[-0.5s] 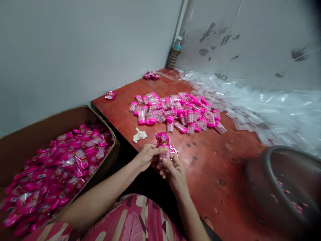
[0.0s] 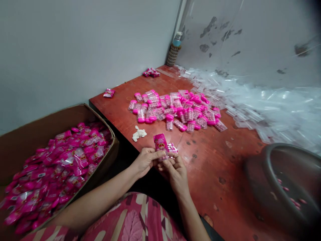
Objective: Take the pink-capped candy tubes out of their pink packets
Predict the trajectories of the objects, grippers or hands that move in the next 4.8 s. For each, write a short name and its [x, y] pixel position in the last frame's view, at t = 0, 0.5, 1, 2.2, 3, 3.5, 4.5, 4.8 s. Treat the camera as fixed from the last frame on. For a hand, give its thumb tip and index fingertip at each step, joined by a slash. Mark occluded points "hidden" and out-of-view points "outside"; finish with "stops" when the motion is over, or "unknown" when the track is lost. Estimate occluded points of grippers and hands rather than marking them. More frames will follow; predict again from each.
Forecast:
pink-capped candy tube: [170, 122] [170, 122] [170, 122] [175, 132] [170, 153] [167, 154] hidden hidden
pink packet: hidden hidden [173, 147] [151, 139] [163, 139] [164, 142] hidden hidden
left hand: [165, 152]/[165, 156] [155, 151]/[155, 140] [167, 150]/[171, 146] [150, 135]/[150, 137] [170, 145]/[169, 148] [170, 151]/[170, 154] [154, 150]/[154, 138] [167, 151]/[170, 147]
right hand: [165, 160]/[167, 154] [180, 153]/[179, 152] [180, 154]/[182, 150] [170, 135]/[171, 140] [165, 157]/[165, 160] [165, 158]/[166, 163] [180, 153]/[179, 154] [180, 156]/[179, 158]

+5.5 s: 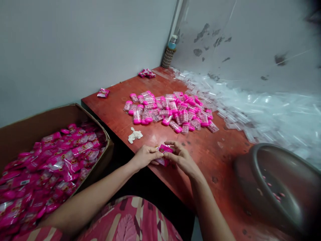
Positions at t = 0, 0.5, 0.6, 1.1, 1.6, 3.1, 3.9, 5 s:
pink-capped candy tube: [176, 127] [171, 136] [174, 139] [174, 140] [161, 151] [162, 152] [160, 158] hidden
pink packet: [165, 151] [152, 150] [151, 148] [148, 141] [154, 139] [160, 140] [157, 141] hidden
left hand: [164, 154]/[165, 157] [155, 149]/[153, 153] [153, 146]/[151, 150] [146, 138]/[147, 140] [157, 141]/[156, 145] [164, 151]/[164, 153] [162, 152]/[161, 157] [162, 152]/[164, 148]
right hand: [167, 151]/[166, 143] [178, 135]/[169, 132] [181, 137]/[175, 133] [169, 143]/[171, 145] [157, 155]/[158, 156] [160, 158]/[160, 159] [162, 162]/[161, 157] [177, 155]/[176, 156]

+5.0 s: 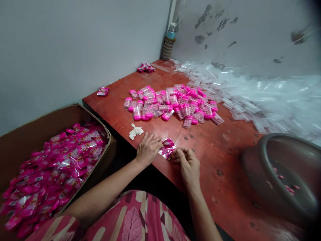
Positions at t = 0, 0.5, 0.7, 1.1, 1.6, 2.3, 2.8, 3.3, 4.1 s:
pink-capped candy tube: [168, 115] [168, 115] [168, 115] [164, 117] [169, 134] [171, 147] [183, 150] [182, 150] [176, 153]
pink packet: [169, 144] [165, 145] [161, 147] [148, 141] [163, 144] [166, 148] [160, 142] [162, 140] [159, 138]
left hand: [163, 146]/[165, 142] [164, 146]/[167, 150] [160, 147]/[160, 151] [147, 137]/[148, 141] [163, 140]/[164, 143] [171, 149]/[170, 153] [160, 141]/[162, 144] [162, 139]/[161, 143] [158, 135]/[158, 136]
right hand: [178, 149]/[177, 150] [166, 144]/[167, 138] [171, 121]/[166, 118] [170, 117]/[166, 116] [171, 139]/[171, 139] [168, 152]/[168, 134] [175, 157]/[182, 138] [188, 152]/[191, 153] [181, 155]/[181, 158]

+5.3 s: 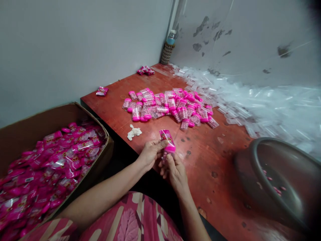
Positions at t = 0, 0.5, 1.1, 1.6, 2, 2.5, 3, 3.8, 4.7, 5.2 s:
pink-capped candy tube: [170, 151] [171, 150] [161, 148] hidden hidden hidden hidden hidden hidden hidden
pink packet: [166, 138] [170, 140] [155, 139] hidden hidden hidden hidden hidden hidden hidden
pink-capped candy tube: [184, 125] [184, 125] [184, 125] [184, 125] [184, 125] [186, 125] [186, 134] [179, 150] [171, 149] [170, 151]
pink packet: hidden hidden hidden [166, 145] [173, 145] [166, 148] [157, 140] [160, 138] [167, 136] [168, 137]
left hand: [168, 141]/[168, 147] [174, 150]/[173, 155] [157, 148]/[159, 149] [163, 150]/[164, 143] [166, 150]/[167, 142] [165, 149]/[165, 152] [159, 139]/[158, 142] [160, 136]/[160, 137] [171, 142]/[171, 146] [171, 145]/[172, 149]
right hand: [168, 155]/[164, 157] [170, 154]/[167, 158] [171, 152]/[171, 149] [179, 154]/[176, 155] [174, 145]/[177, 141] [180, 127]/[183, 128] [184, 136]/[186, 140] [179, 154]/[180, 154] [168, 155]/[169, 157] [171, 155]/[171, 153]

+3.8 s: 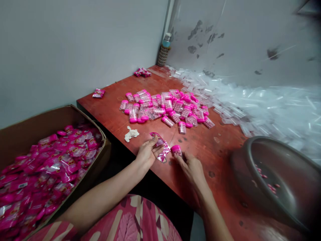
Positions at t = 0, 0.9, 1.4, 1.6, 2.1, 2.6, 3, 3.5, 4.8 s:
pink-capped candy tube: [176, 151] [168, 149] [167, 152] [167, 152] [110, 134] hidden hidden hidden hidden
pink packet: [157, 139] [164, 138] [165, 138] [164, 140] [102, 130] hidden hidden hidden hidden
pink-capped candy tube: [182, 127] [182, 127] [182, 127] [182, 127] [182, 127] [182, 127] [182, 127] [182, 126] [165, 152]
pink packet: hidden hidden hidden hidden hidden [165, 146] [166, 146] [159, 148] [162, 140]
left hand: [157, 137]/[157, 139] [168, 143]/[168, 147] [168, 146]/[169, 150] [168, 149]/[169, 152] [121, 139]/[129, 136] [160, 150]/[164, 146] [162, 149]/[164, 143] [160, 148]/[159, 151] [168, 146]/[168, 148]
right hand: [177, 155]/[178, 155] [165, 156]/[166, 158] [168, 157]/[168, 154] [170, 157]/[170, 154] [168, 153]/[168, 153] [174, 154]/[172, 157] [170, 146]/[172, 142] [182, 127]/[184, 129] [163, 157]/[162, 160]

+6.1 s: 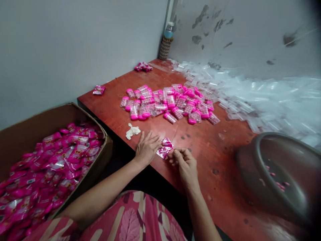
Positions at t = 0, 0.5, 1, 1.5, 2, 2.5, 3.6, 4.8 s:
pink-capped candy tube: [194, 118] [194, 118] [193, 119] [193, 128] [174, 151] [174, 148] [158, 150] hidden
pink packet: [167, 144] [168, 145] [164, 148] [158, 138] [165, 137] [170, 137] [152, 134] hidden
left hand: [162, 146]/[166, 142] [165, 147]/[165, 138] [165, 147]/[165, 152] [158, 136]/[158, 137] [167, 135]/[165, 138] [175, 143]/[173, 147] [158, 143]/[159, 145] [162, 146]/[166, 142]
right hand: [175, 151]/[174, 152] [173, 145]/[175, 139] [193, 113]/[197, 117] [192, 126]/[190, 129] [172, 155]/[173, 152] [171, 154]/[172, 155] [161, 156]/[164, 151] [174, 146]/[176, 142]

